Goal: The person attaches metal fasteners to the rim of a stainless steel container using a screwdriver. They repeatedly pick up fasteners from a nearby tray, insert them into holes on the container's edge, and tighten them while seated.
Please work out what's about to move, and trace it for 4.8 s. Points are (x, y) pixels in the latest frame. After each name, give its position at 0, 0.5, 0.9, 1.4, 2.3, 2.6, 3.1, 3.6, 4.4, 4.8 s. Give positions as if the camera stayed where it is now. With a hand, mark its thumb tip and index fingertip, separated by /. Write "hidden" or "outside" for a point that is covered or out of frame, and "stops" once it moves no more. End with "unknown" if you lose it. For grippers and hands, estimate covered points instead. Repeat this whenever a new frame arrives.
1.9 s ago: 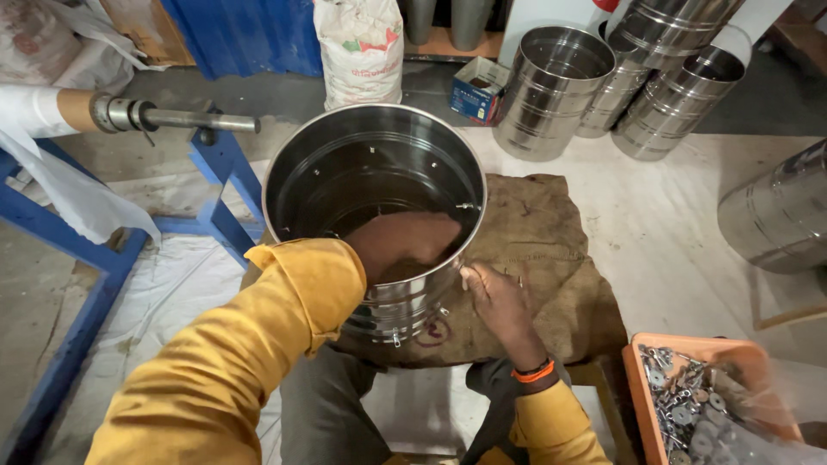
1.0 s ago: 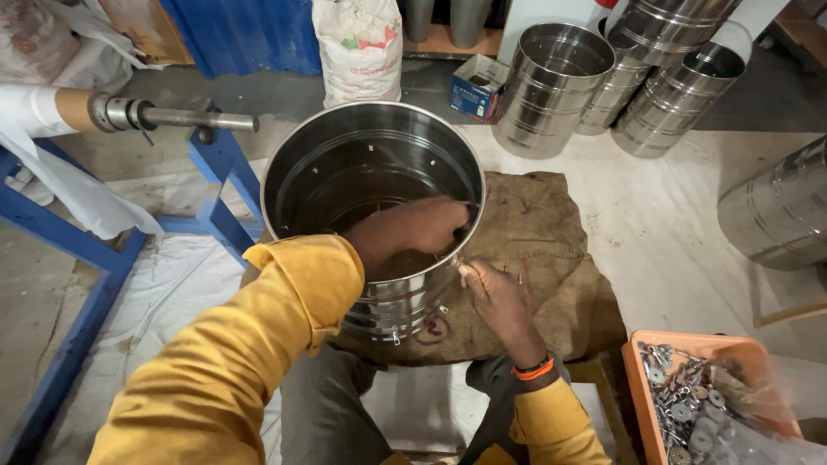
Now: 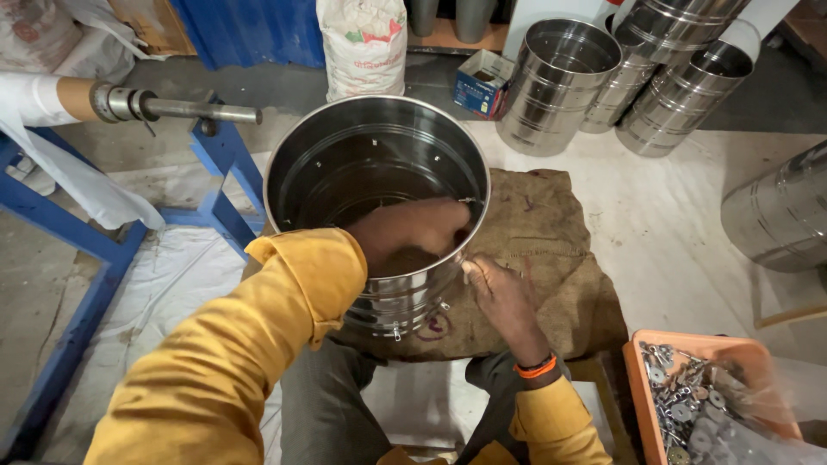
large stainless steel container: (377, 212) (377, 211) (382, 211) (378, 209) (375, 217) (378, 227) (384, 233) (384, 236) (383, 230) (390, 230)
metal eye bolt fastener: (463, 261) (464, 261) (470, 267) (464, 263) (465, 263) (465, 266) (463, 266) (462, 268) (463, 263) (504, 203)
left hand: (452, 257)/(460, 245) (454, 251)/(460, 241) (449, 252)/(465, 239) (448, 251)/(461, 241) (448, 252)/(464, 244) (454, 253)/(467, 245) (450, 251)/(468, 241) (454, 250)/(466, 242) (453, 243)/(470, 234) (370, 269)/(351, 244)
right hand: (467, 267)/(469, 270) (468, 264)/(469, 279) (465, 277)/(479, 266) (473, 257)/(467, 282) (465, 276)/(477, 264) (468, 272)/(477, 276) (469, 278)/(478, 263) (473, 263)/(474, 277) (474, 255)/(467, 269) (544, 345)/(532, 351)

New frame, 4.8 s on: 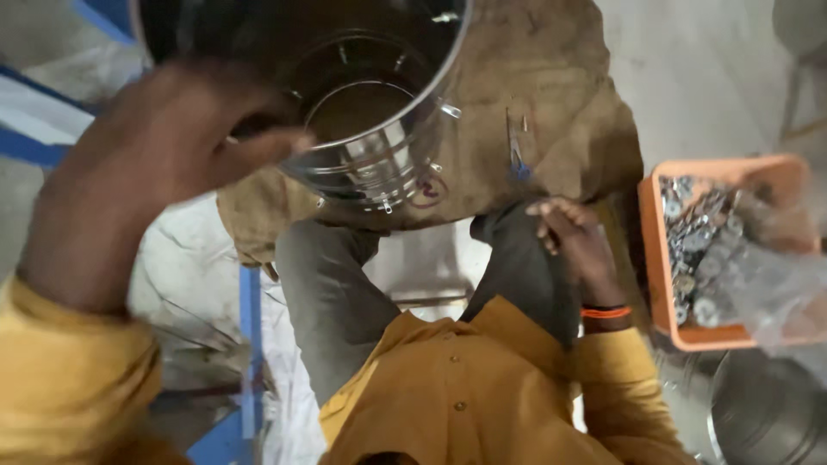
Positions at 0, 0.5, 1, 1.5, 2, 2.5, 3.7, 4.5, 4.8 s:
large stainless steel container: (323, 84) (374, 71) (387, 95) stops
left hand: (303, 143)/(272, 113) (332, 158)/(288, 174) (363, 202)/(353, 172) (404, 270)/(413, 249) (406, 273)/(416, 259) (409, 277)/(418, 264) (407, 281)/(415, 269) (441, 283)/(448, 272) (482, 289)/(487, 275)
right hand: (544, 204)/(530, 212) (712, 220)/(704, 216) (749, 230)/(739, 222) (702, 206)/(704, 205) (682, 194)/(695, 194) (714, 194)/(712, 197) (667, 199)/(675, 196) (712, 233)/(702, 216) (512, 293)/(507, 289)

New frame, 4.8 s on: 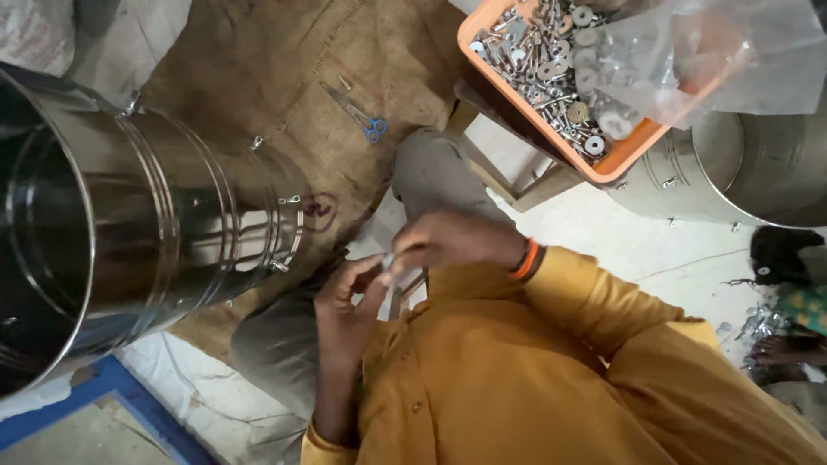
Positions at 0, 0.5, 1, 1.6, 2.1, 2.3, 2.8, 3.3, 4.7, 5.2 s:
metal eye bolt fastener: hidden (401, 244) (389, 259) (375, 277) (381, 276) (390, 279) (365, 293) (382, 274) (356, 247) (355, 258)
round metal washer: (388, 262) (373, 271) (370, 276) (370, 277) (385, 275) (388, 278) (358, 293) hidden hidden hidden
left hand: (381, 278)/(376, 264) (368, 276)/(373, 278) (366, 278)/(367, 272) (363, 283)/(357, 268) (378, 284)/(376, 275) (381, 286)/(378, 284) (353, 293)/(356, 305) (369, 278)/(367, 285) (343, 257)/(347, 262) (345, 264)/(353, 271)
right hand: (402, 265)/(404, 260) (403, 274)/(375, 255) (388, 276)/(382, 279) (392, 275)/(385, 269) (389, 282)/(368, 266) (431, 239)/(414, 231) (537, 101)/(543, 102) (543, 86)/(541, 92) (448, 179)/(440, 168) (356, 269)/(342, 255)

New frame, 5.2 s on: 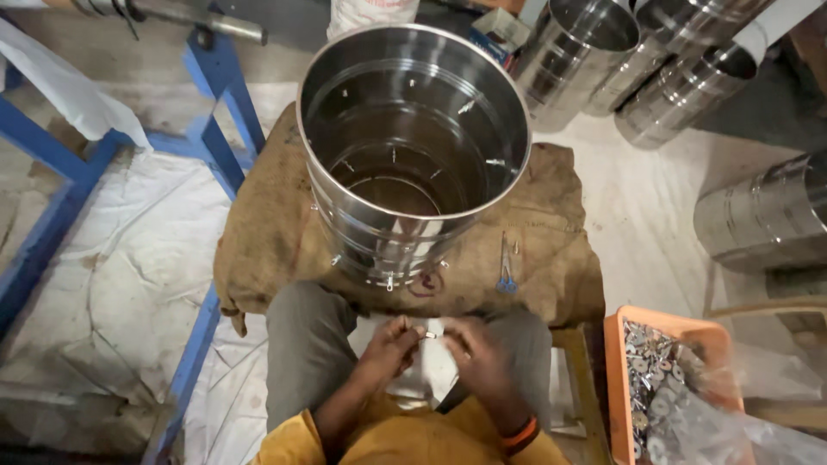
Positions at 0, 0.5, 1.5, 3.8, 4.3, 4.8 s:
large stainless steel container: (411, 152) (411, 152) (411, 152) hidden (359, 163) (361, 164)
blue-handled scissors: (505, 267) (505, 267) hidden (538, 270) (506, 272) (503, 252)
metal eye bolt fastener: (428, 335) (431, 331) (481, 234) (496, 249) stops
left hand: (423, 331)/(418, 340) (438, 333)/(433, 334) (384, 344)/(390, 339) unknown
right hand: (440, 345)/(442, 327) (447, 344)/(441, 337) (493, 244)/(493, 236) (538, 265)/(539, 267) (516, 288)/(514, 268) (512, 281)/(508, 247)

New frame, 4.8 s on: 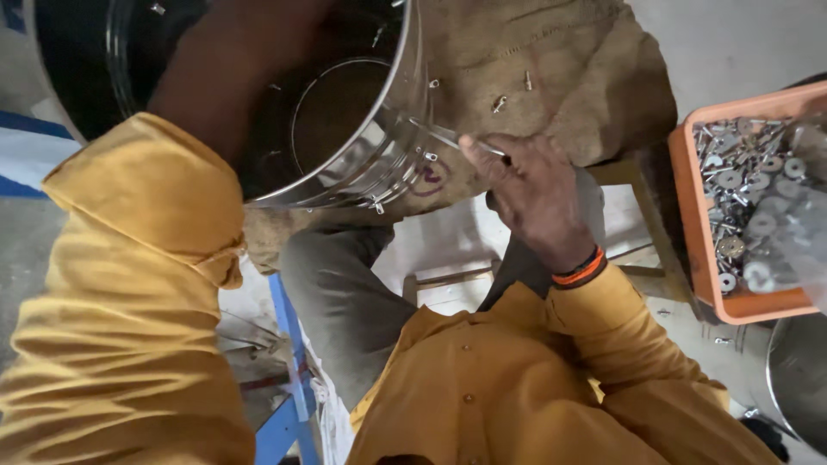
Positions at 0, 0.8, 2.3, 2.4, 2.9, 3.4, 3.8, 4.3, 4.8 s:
large stainless steel container: (252, 93) (228, 51) (265, 74) (267, 77) (279, 82) (276, 84) (277, 80) (270, 74) (267, 77)
blue-handled scissors: (465, 145) (455, 140) (451, 147) (457, 146) (465, 127) (451, 158) (453, 152) (470, 122) (458, 146)
left hand: (326, 33)/(326, 25) (396, 84)/(389, 81) (402, 44)/(406, 38) (407, 39)/(414, 34) (410, 36)/(416, 34) (412, 31)/(417, 35) (409, 35)/(417, 32) (410, 48)/(416, 47) (395, 39)/(405, 37)
right hand: (493, 176)/(463, 139) (468, 164)/(471, 150) (447, 163)/(455, 169) (452, 163)/(471, 157) (463, 137)/(457, 147) (440, 176)/(453, 146) (450, 166)/(440, 170) (481, 132)/(473, 138) (454, 147)/(461, 148)

